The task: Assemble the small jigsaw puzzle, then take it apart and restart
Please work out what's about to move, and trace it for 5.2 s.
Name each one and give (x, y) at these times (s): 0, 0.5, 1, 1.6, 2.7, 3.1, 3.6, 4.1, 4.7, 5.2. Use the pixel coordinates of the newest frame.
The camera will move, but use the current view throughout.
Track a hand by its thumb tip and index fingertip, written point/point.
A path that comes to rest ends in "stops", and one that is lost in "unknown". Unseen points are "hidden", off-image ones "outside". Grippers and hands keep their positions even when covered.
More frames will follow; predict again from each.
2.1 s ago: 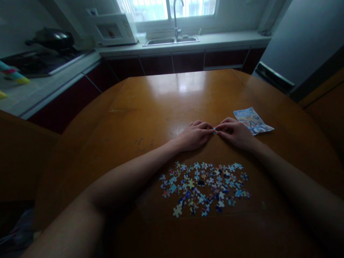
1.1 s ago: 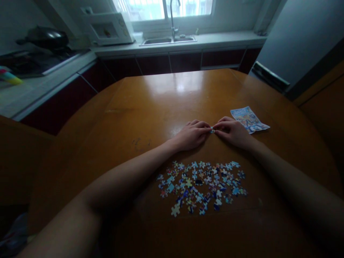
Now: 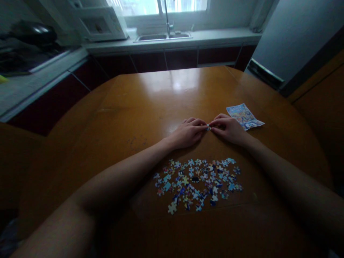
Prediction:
right hand: (211, 128)/(209, 128) (211, 128)/(210, 128) (217, 122)/(214, 124) (200, 151)/(196, 154) (194, 156)/(193, 159) (201, 150)/(198, 154) (217, 140)/(220, 144) (217, 142)/(221, 143) (216, 142)/(219, 142) (201, 160)/(198, 161)

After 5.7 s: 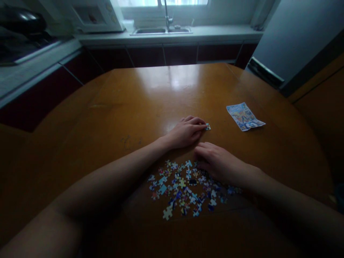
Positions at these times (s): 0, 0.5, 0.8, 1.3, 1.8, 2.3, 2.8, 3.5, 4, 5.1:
pale blue jigsaw piece: hidden (217, 122) (217, 120) (209, 130) stops
right hand: (199, 165)/(199, 165) (217, 121)/(219, 120) (218, 120)/(217, 118) (211, 131)/(207, 130) (210, 132)/(208, 132) (215, 129)/(211, 130) (214, 128)/(212, 130) (211, 132)/(213, 133) stops

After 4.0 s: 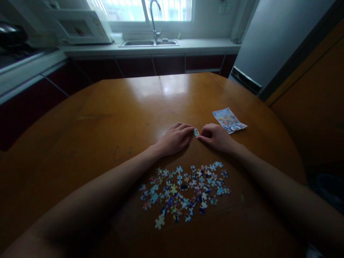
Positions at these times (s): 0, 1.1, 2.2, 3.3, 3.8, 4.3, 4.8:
right hand: (198, 138)/(203, 139) (198, 136)/(203, 138) (197, 135)/(203, 137) (198, 135)/(202, 137) (198, 135)/(202, 138) (195, 161)/(193, 166) (196, 169)/(193, 172)

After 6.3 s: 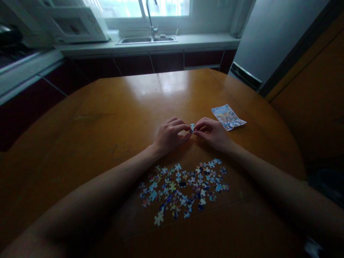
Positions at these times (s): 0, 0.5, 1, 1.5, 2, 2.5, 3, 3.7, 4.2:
left hand: (191, 133)/(190, 132) (191, 135)/(191, 133) (191, 134)/(193, 132) (192, 136)/(196, 134) stops
right hand: (193, 132)/(195, 131) (195, 134)/(193, 137) (199, 132)/(198, 134) (197, 134)/(196, 137) (201, 131)/(198, 135) stops

